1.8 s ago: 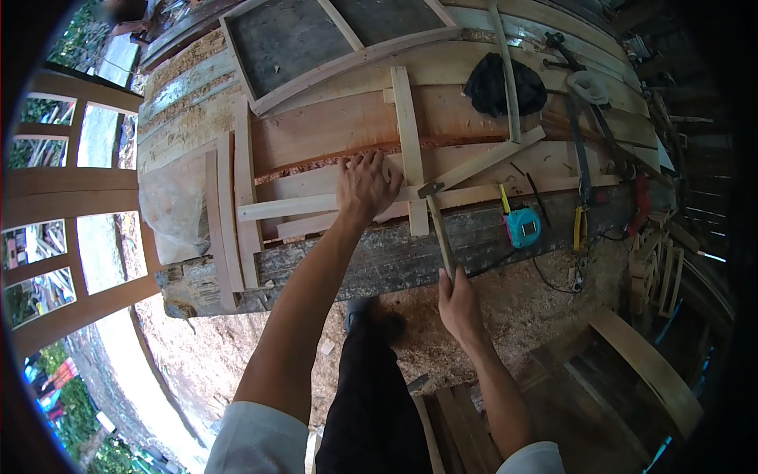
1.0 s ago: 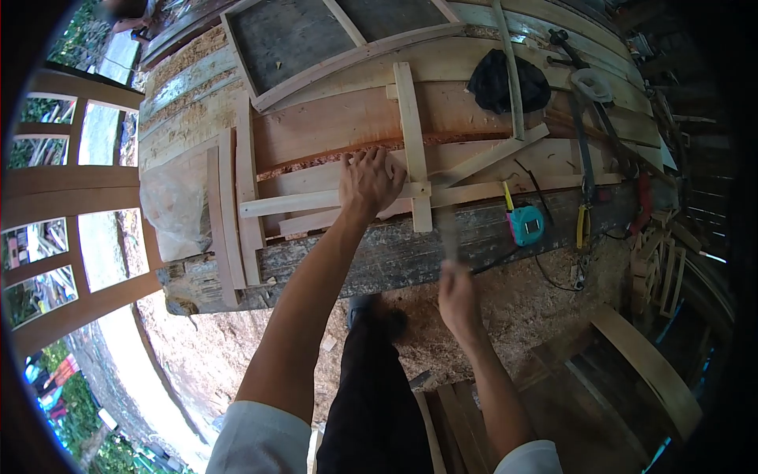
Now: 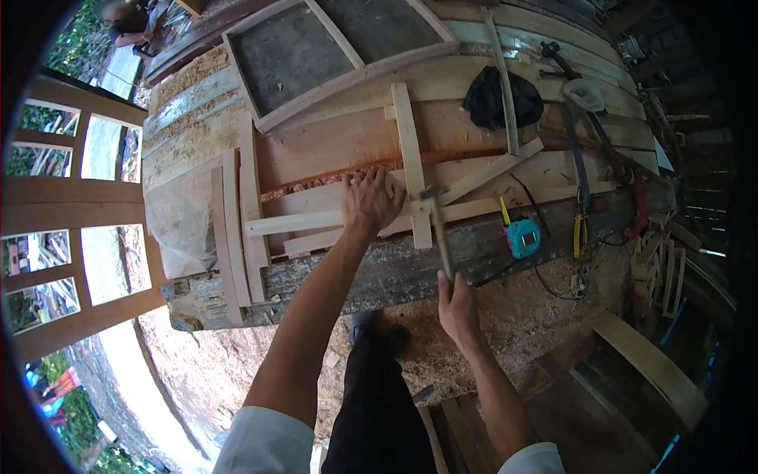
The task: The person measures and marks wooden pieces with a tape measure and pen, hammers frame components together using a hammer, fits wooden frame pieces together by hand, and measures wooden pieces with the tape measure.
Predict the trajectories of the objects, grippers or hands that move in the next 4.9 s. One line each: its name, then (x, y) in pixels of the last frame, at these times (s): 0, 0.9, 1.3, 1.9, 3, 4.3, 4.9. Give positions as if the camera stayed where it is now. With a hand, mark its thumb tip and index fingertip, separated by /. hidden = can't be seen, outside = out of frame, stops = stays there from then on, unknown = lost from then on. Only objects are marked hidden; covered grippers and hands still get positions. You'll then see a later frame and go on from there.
hammer with wooden handle: (441, 233) (473, 218) (477, 234) (469, 222) stops
H-shaped wooden leg assembly: (332, 218) (333, 217) (333, 218) (336, 217) (336, 217) (457, 405) outside
left hand: (396, 186)/(382, 176) (397, 185)/(382, 177) (396, 185)/(384, 176) (398, 185)/(388, 170) (260, 222)/(256, 230) (258, 465)/(300, 439) unknown
right hand: (442, 278)/(447, 281) (460, 269)/(463, 275) (450, 273)/(453, 276) (463, 256)/(467, 263) (418, 187)/(417, 193) (611, 275)/(577, 292) (721, 248)/(683, 253)

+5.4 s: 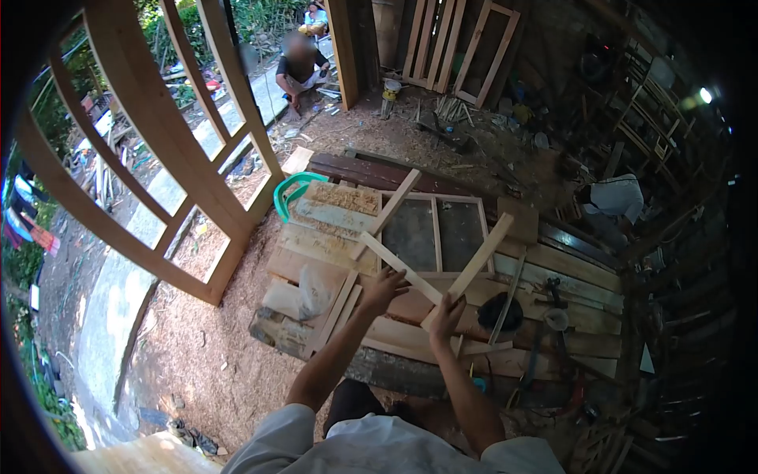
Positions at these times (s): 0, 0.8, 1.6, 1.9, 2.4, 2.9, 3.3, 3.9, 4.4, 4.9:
H-shaped wooden leg assembly: (402, 269) (460, 166) (404, 175) (400, 189) (391, 199) (410, 204) (412, 205) (389, 199) (383, 204) (383, 204)
left hand: (401, 269)/(401, 263) (432, 173)/(440, 162) (395, 273)/(390, 255) (375, 277)/(372, 265) (387, 269)/(380, 257) (385, 269)/(380, 258) (384, 271)/(381, 259) (387, 269)/(377, 255) (362, 358)/(359, 357) (319, 414)/(318, 411)
right hand: (450, 295)/(452, 294) (519, 169)/(533, 154) (405, 220)/(407, 217) (392, 234)/(395, 233) (380, 257)/(383, 242) (385, 205)/(391, 191) (384, 199)/(387, 189) (410, 230)/(409, 226) (430, 365)/(427, 354) (435, 409)/(437, 403)

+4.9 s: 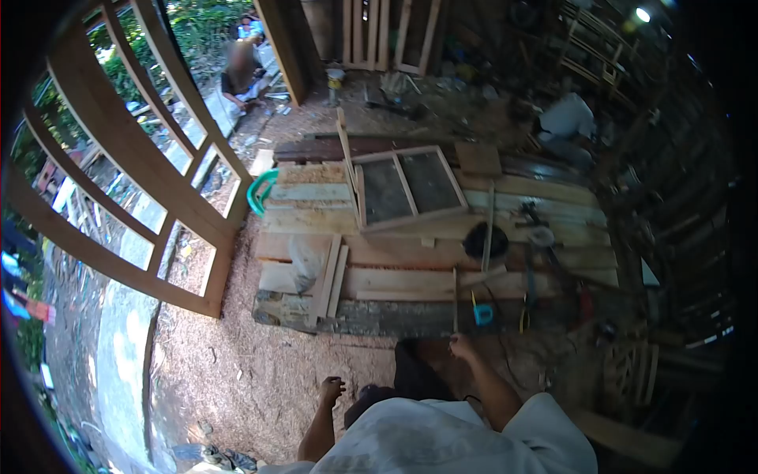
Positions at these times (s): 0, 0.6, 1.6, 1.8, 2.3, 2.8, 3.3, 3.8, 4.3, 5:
H-shaped wooden leg assembly: (348, 166) (348, 166) (351, 161) (364, 162) (406, 165) (394, 166) (349, 193) stops
long wooden slat: (317, 284) (317, 284) (317, 284) (317, 284) (317, 284) (317, 284) (317, 284) (322, 271) (336, 287) (385, 305)
long wooden slat: (329, 276) (329, 276) (329, 276) (329, 276) (329, 276) (329, 276) (329, 276) (329, 276) (346, 280) (398, 301)
short wooden slat: (338, 281) (338, 281) (338, 281) (338, 281) (338, 281) (338, 281) (338, 281) (338, 281) (358, 290) (414, 301)
left hand: (339, 378)/(338, 377) (354, 355)/(355, 355) (356, 190)/(361, 188) (371, 203)/(367, 190) (381, 213)/(382, 207) (349, 210)/(353, 204) (311, 231)/(315, 224) (329, 293)/(315, 285) (346, 294)/(340, 292) (391, 326)/(383, 313)
right hand: (450, 342)/(449, 337) (464, 340)/(472, 326) (352, 175)/(366, 177) (371, 168)/(379, 175) (425, 179)/(430, 185) (413, 191)/(413, 193) (368, 218)/(369, 221) (345, 290)/(348, 290) (355, 295)/(359, 292) (412, 320)/(413, 318)

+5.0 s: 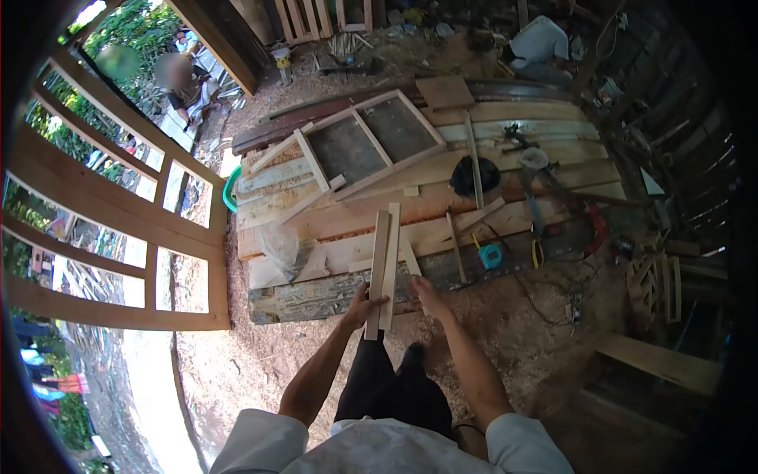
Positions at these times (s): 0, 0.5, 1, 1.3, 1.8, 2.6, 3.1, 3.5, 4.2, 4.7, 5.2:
long wooden slat: (378, 273) (371, 196) (351, 160) (354, 155) (358, 145) (380, 129) (368, 106) (358, 104) stops
long wooden slat: (390, 265) (388, 173) (378, 126) (388, 124) (402, 137) (396, 147) (396, 147) (396, 147) (396, 147) (399, 153) (405, 146)
short wooden slat: (411, 260) (418, 281) stops
left hand: (388, 295)/(377, 282) (378, 238)/(366, 227) (359, 174)/(355, 176) (361, 170)/(355, 171) (366, 161)/(357, 159) (368, 149)/(365, 147) (345, 126)/(342, 126) (333, 122)/(329, 119) (334, 115)/(334, 122) (373, 149)/(367, 146) (378, 162)/(378, 152)
right hand: (412, 282)/(413, 279) (385, 216)/(399, 213) (383, 153)/(389, 157) (387, 153)/(385, 155) (393, 154)/(392, 156) (376, 135)/(377, 140) (373, 121)/(381, 120) (402, 132)/(404, 129) (410, 138)/(410, 134) (434, 150)/(434, 141) (433, 149)/(434, 142)

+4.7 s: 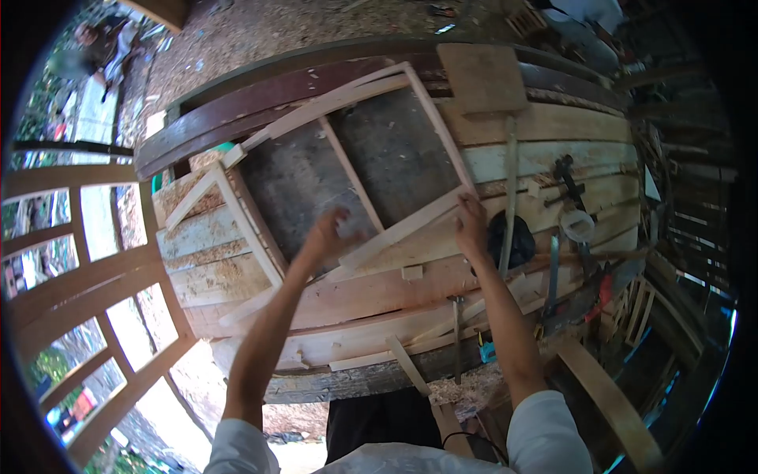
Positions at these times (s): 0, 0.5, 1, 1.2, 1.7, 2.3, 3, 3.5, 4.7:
H-shaped wooden leg assembly: (248, 228) (248, 228) (248, 228) (248, 228) (248, 228) (242, 219) (225, 232) stops
wooden frame with dark panel: (351, 173) (351, 173) (351, 173) (351, 173) (351, 173) (349, 173) (337, 212) stops
long wooden slat: (335, 102) (335, 102) (341, 99) (345, 104) (350, 99) (345, 129) stops
long wooden slat: (403, 229) (416, 222) (399, 218) (401, 221) (406, 228) (374, 281) stops
turquoise tape measure: (488, 351) (488, 351) (488, 351) (488, 351) (488, 351) (488, 351) (488, 351) (488, 351) (470, 363)
left hand: (359, 231)/(346, 213) (368, 255)/(368, 234) (293, 130)/(294, 105) (296, 135)/(299, 115) (295, 130)/(297, 109) (283, 258)/(250, 253) (247, 286)/(225, 274) (432, 371)/(435, 365) (472, 316)/(466, 312)
right hand: (460, 217)/(462, 198) (459, 220)/(463, 203) (396, 203)/(399, 223) (401, 206)/(398, 226) (418, 208)/(444, 225) (473, 199)/(472, 198) (447, 281)/(451, 270) (478, 384)/(485, 375) (468, 365)/(470, 340)

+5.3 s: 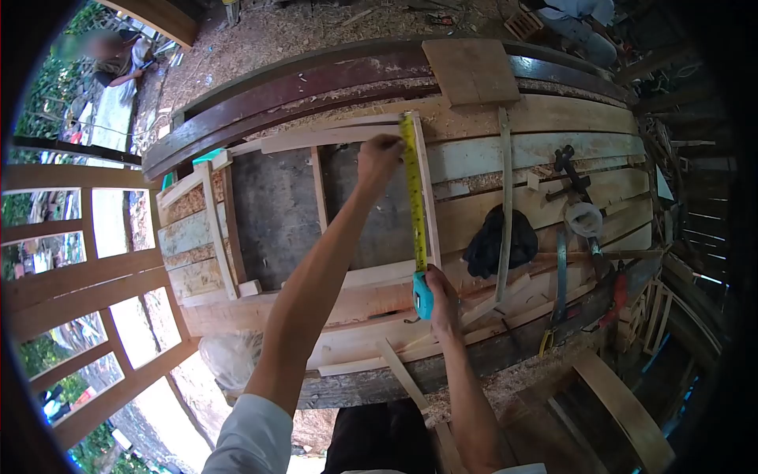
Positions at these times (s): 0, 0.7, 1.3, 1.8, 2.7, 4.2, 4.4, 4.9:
turquoise tape measure: (423, 295) (420, 277) (429, 270) (424, 265) (436, 310) (440, 282) stops
left hand: (403, 142)/(402, 142) (410, 177)/(408, 177) (416, 175)/(413, 175) (422, 210)/(418, 213) (423, 213)/(423, 218) stops
right hand: (430, 272)/(421, 266) (428, 252)/(424, 249) (436, 247)/(429, 246) (433, 239)/(423, 247) (440, 296)/(437, 294) (446, 270)/(445, 267) (446, 270)/(444, 267) (443, 263)/(442, 263)

